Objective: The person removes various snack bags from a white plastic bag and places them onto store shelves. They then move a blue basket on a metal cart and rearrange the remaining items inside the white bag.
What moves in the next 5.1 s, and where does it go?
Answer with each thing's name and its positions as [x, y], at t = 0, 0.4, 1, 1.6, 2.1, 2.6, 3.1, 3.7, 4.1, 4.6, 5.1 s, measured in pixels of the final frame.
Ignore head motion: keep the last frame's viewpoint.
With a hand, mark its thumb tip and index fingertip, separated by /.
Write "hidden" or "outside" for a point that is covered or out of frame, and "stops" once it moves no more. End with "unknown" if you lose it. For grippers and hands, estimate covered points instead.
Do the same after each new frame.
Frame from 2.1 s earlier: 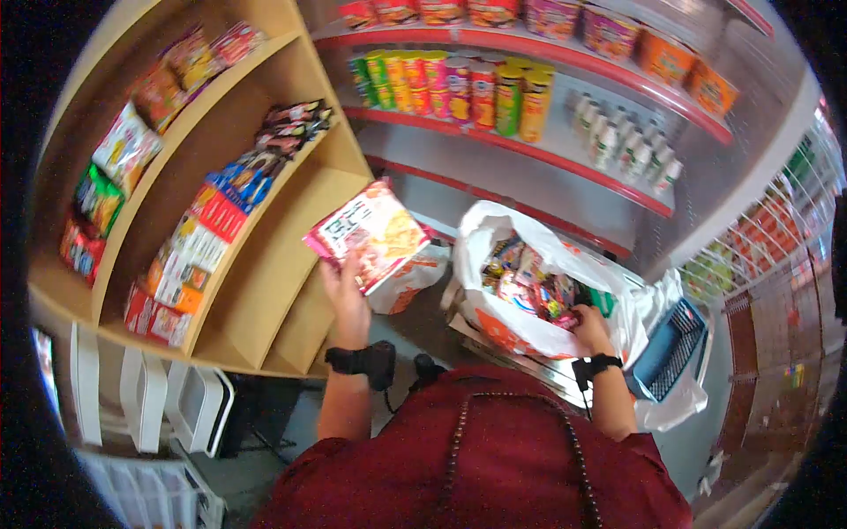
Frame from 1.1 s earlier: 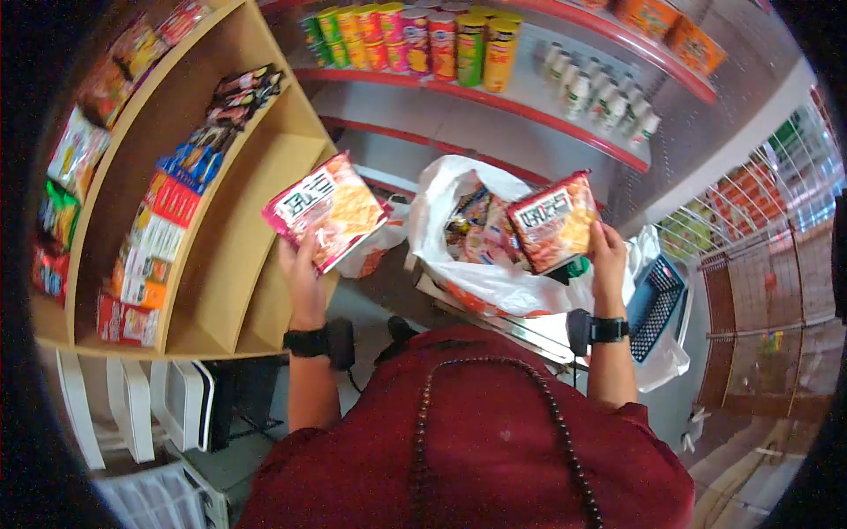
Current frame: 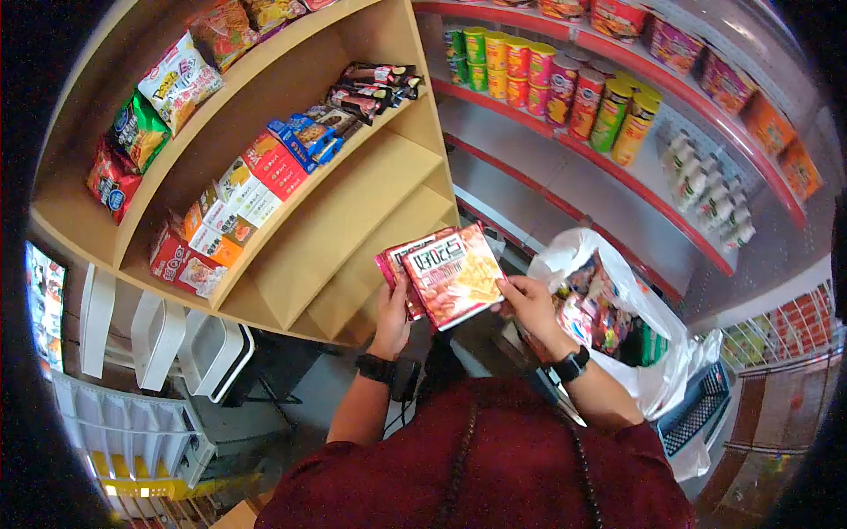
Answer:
pink-edged biscuit pack: [404, 264] [380, 168] [381, 133] [383, 123] [394, 130] [383, 124] [402, 111] [402, 111] [402, 111] hidden hidden
red biscuit pack: [454, 275] [438, 211] [448, 217] [448, 228] [444, 219] [447, 222] [445, 208] [397, 150] [374, 143] [385, 134] [385, 134]
left hand: [404, 277]/[411, 267] [381, 202]/[380, 198] [368, 153]/[371, 152] [368, 143]/[370, 141] [376, 149]/[375, 148] [371, 143]/[372, 141] [396, 165]/[399, 164] [386, 158]/[385, 156] [372, 151]/[359, 144] [402, 174]/[402, 170] [527, 227]/[533, 220]
right hand: [499, 285]/[494, 291] [477, 242]/[478, 248] [462, 257]/[461, 265] [460, 266]/[459, 273] [458, 257]/[458, 265] [460, 260]/[457, 268] [459, 245]/[460, 253] [441, 203]/[447, 199] [452, 250]/[455, 249] [448, 257]/[452, 255] [509, 283]/[511, 279]

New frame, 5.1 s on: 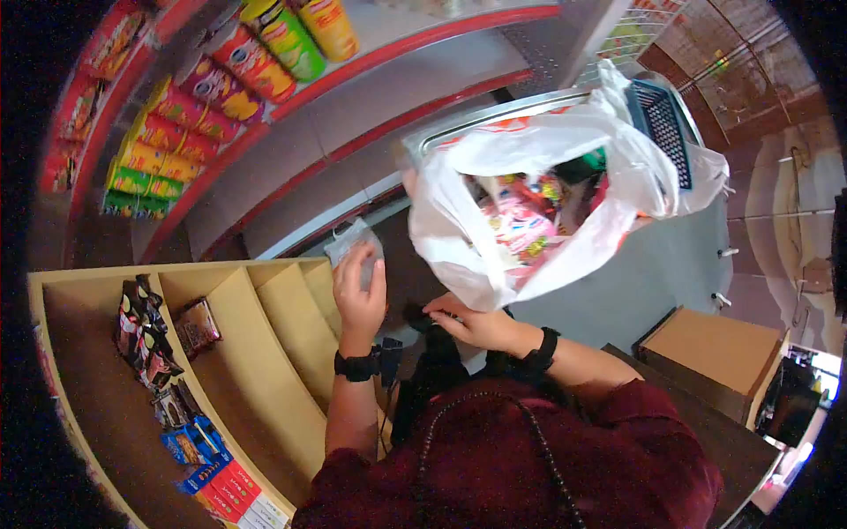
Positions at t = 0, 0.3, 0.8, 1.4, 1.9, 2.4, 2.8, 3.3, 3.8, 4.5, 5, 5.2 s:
red biscuit pack: hidden hidden [612, 208] [600, 203] [571, 196] [295, 337] [232, 334] [218, 314] [204, 319] stops
green snack bag: [582, 164] [582, 164] [582, 164] [582, 164] [582, 164] [582, 164] hidden hidden hidden [594, 170] [558, 137] [558, 134]
large white plastic bag with orange print: [529, 205] [529, 205] [549, 203] [548, 199] [555, 197] [555, 197] [555, 197] [555, 197] [555, 197] [550, 205] [540, 193] [535, 188]
left hand: [373, 262]/[367, 247] [533, 248]/[515, 197] [538, 292]/[526, 278] [540, 296]/[527, 283] [527, 280]/[504, 257] [301, 356]/[297, 343] [246, 339]/[243, 336] [234, 323]/[237, 318] [241, 322]/[235, 321] [555, 246]/[550, 214] [565, 216]/[554, 168] [556, 233]/[539, 198]
right hand: [437, 322]/[432, 314] [575, 287]/[576, 283] [621, 222]/[621, 221] [612, 197]/[607, 193] [612, 159]/[609, 164] [414, 282]/[405, 274] [384, 279]/[384, 275] [366, 288]/[367, 282] [365, 287]/[365, 278] [602, 189]/[604, 175] [584, 159]/[593, 130] [572, 155]/[592, 118]

